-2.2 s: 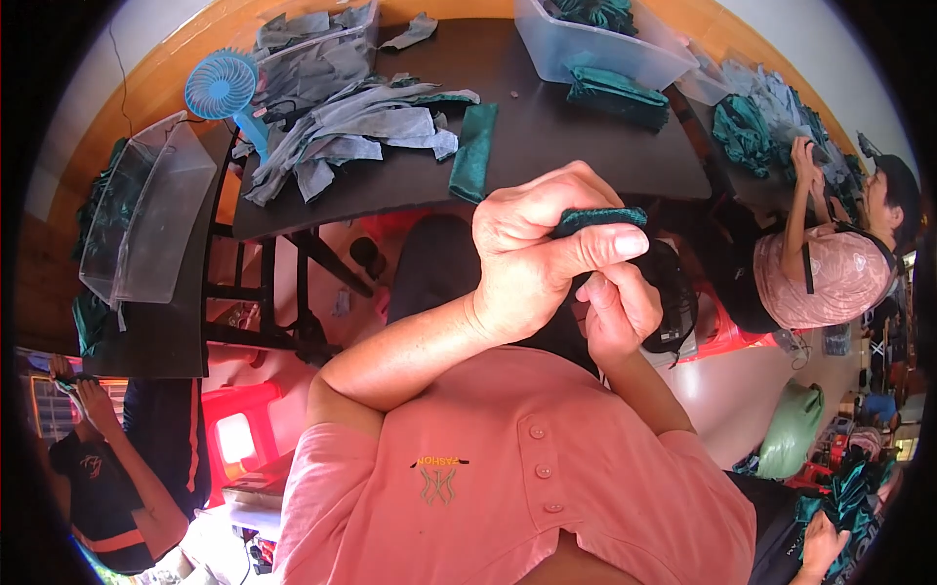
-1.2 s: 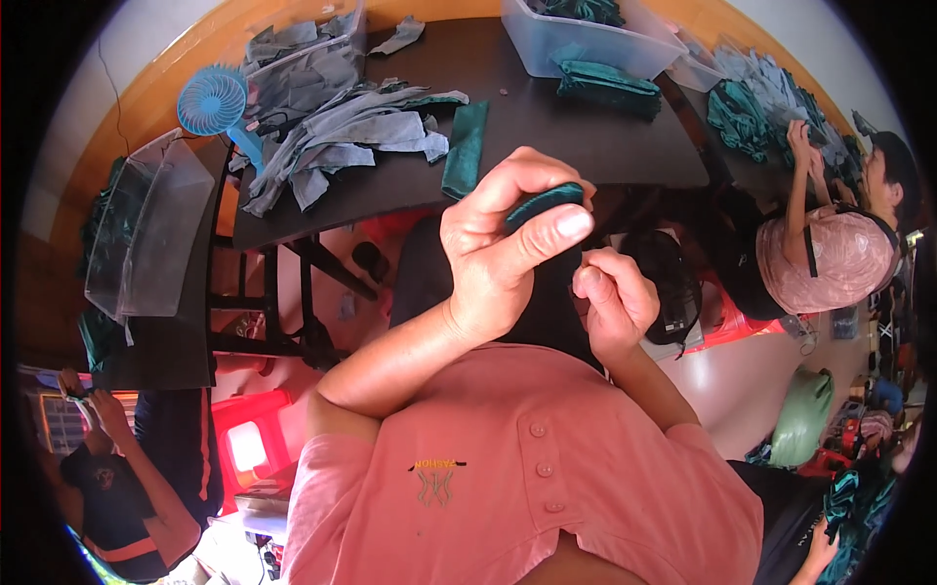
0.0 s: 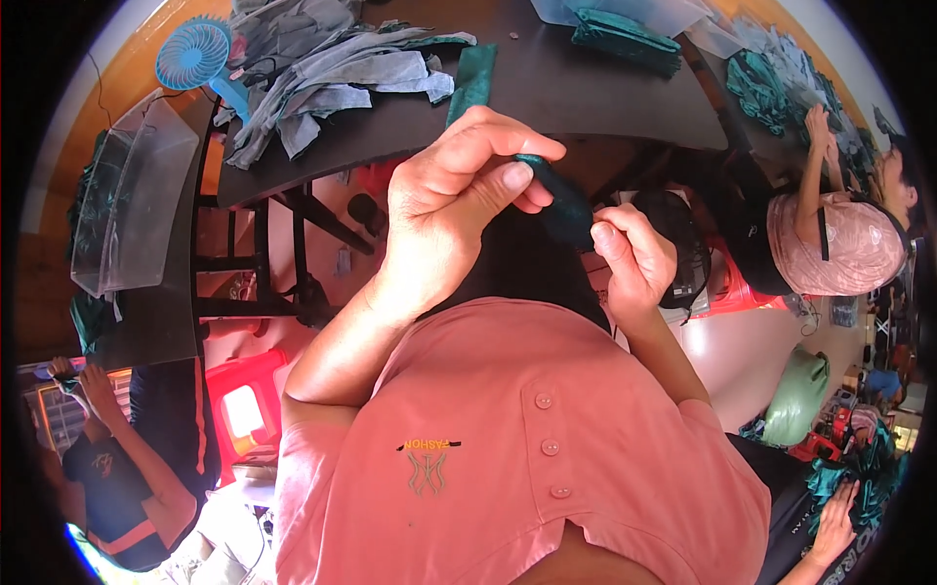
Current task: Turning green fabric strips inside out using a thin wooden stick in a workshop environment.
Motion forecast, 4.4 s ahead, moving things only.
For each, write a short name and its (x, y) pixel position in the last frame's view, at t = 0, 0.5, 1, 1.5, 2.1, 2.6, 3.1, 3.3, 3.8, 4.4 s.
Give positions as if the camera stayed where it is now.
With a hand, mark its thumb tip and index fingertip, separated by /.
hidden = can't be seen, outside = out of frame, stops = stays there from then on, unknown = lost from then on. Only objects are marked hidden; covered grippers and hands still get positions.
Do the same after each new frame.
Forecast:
green velvet fabric strip: (564, 205) (559, 211) (561, 229) (544, 240) (550, 238) (542, 243) (543, 246) (538, 257) (538, 266) (567, 253)
left hand: (523, 167)/(547, 148) (524, 184)/(547, 170) (528, 194)/(549, 184) (517, 203)/(531, 198) (518, 214)/(531, 196) (512, 211)/(528, 198) (511, 207)/(527, 203) (509, 212)/(519, 210) (503, 216)/(511, 220) (572, 264)/(576, 240)
right hand: (597, 225)/(593, 219) (593, 237)/(590, 234) (589, 250)/(584, 250) (575, 262)/(570, 271) (587, 257)/(586, 255) (577, 263)/(573, 268) (575, 264)/(567, 273) (567, 270)/(559, 283) (568, 274)/(563, 288) (584, 269)/(583, 282)

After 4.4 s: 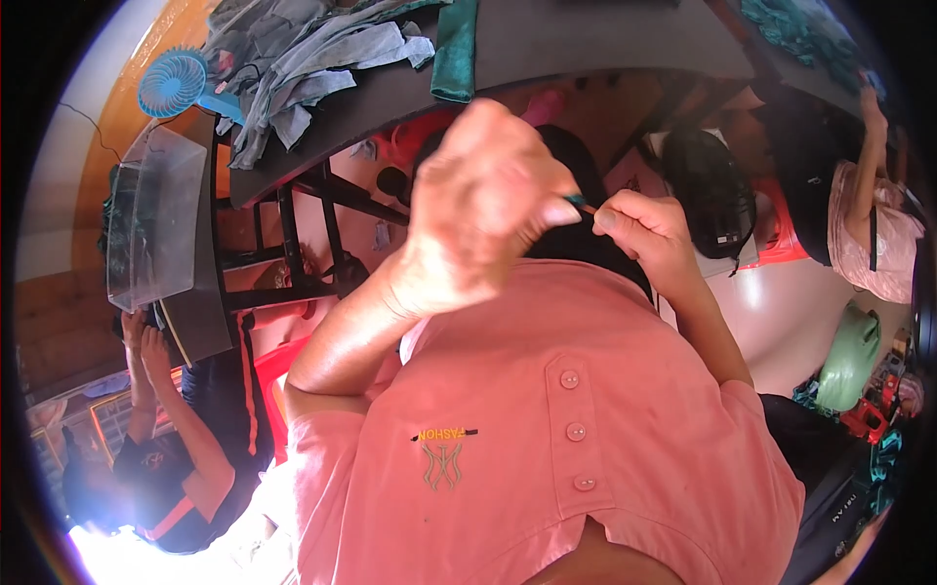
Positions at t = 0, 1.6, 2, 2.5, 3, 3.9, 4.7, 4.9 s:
green velvet fabric strip: (574, 200) (584, 126) (590, 137) (586, 146) (588, 158) (597, 149) (584, 150) (584, 159)
left hand: (570, 210)/(567, 183) (613, 117)/(590, 111) (612, 130)/(596, 124) (561, 119)/(566, 119) (574, 128)/(559, 137) (547, 116)/(564, 108) (546, 138)/(553, 106) (537, 122)/(552, 106)
right hand: (602, 217)/(605, 232) (617, 173)/(605, 173) (612, 179)/(604, 187) (617, 180)/(608, 188) (624, 173)/(611, 185) (635, 180)/(634, 179) (623, 182)/(622, 186) (623, 184)/(622, 182)

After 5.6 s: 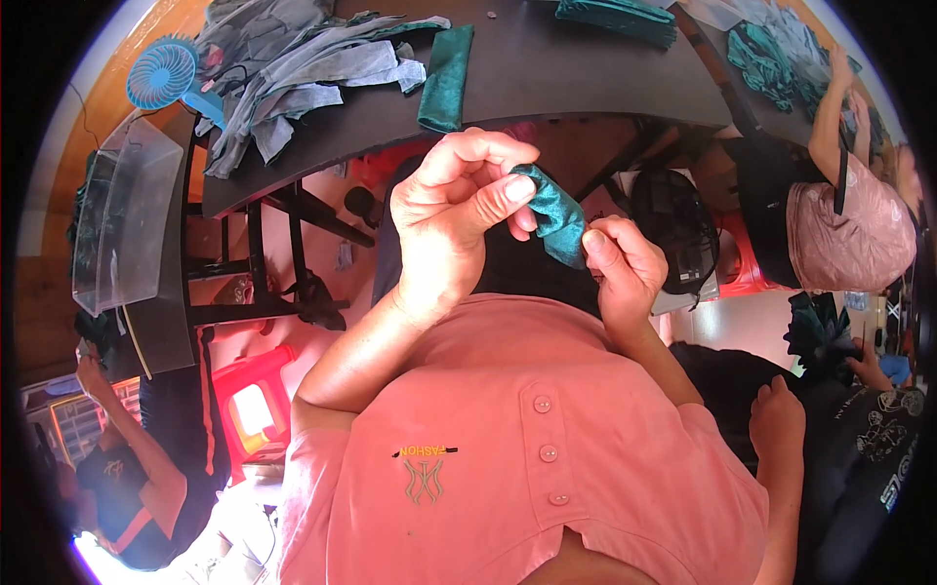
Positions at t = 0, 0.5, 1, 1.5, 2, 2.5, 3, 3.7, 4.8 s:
green velvet fabric strip: (556, 216) (544, 227) (538, 248) (532, 231) (529, 239) (538, 238) (529, 253) (533, 224) (540, 216)
left hand: (526, 180)/(533, 158) (521, 185)/(532, 168) (541, 204)/(547, 179) (528, 187)/(524, 160) (543, 187)/(550, 178) (549, 222)/(558, 199) (532, 243)/(540, 179) (498, 210)/(522, 205) (496, 212)/(515, 172)
right hand: (590, 235)/(585, 241) (579, 240)/(575, 246) (564, 245)/(552, 261) (570, 239)/(560, 255) (562, 239)/(553, 253) (572, 241)/(567, 246) (571, 253)/(564, 260) (567, 241)/(556, 254) (586, 236)/(572, 261)

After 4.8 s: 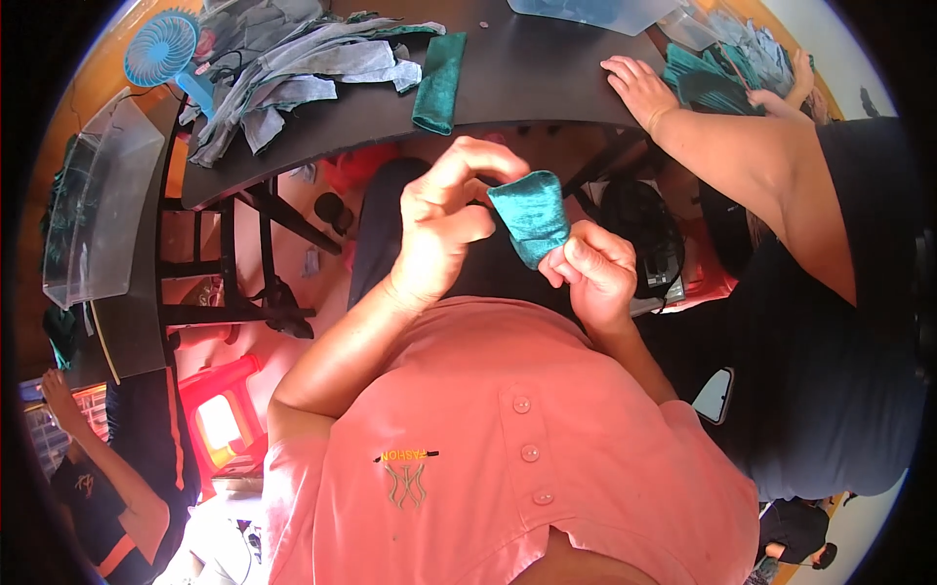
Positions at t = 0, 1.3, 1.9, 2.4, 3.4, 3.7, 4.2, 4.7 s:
green velvet fabric strip: (533, 219) (515, 201) (573, 186) (556, 176) (529, 214) (514, 214) (481, 105) (470, 126)
thin wooden stick: hidden (568, 118) (637, 101) (641, 151) (613, 177) (581, 165) (570, 116) (537, 130)
left hand: (493, 213)/(514, 176) (539, 208)/(534, 182) (564, 236)/(556, 254) (542, 214)/(545, 178) (533, 191)/(527, 170) (517, 180)/(509, 171) (433, 44)/(429, 32) (464, 131)/(461, 132)
right hand: (574, 240)/(558, 264) (529, 174)/(546, 163) (592, 108)/(606, 98) (565, 176)/(576, 109) (536, 196)/(542, 179) (515, 204)/(519, 188) (519, 153)/(530, 146) (495, 168)/(497, 156)

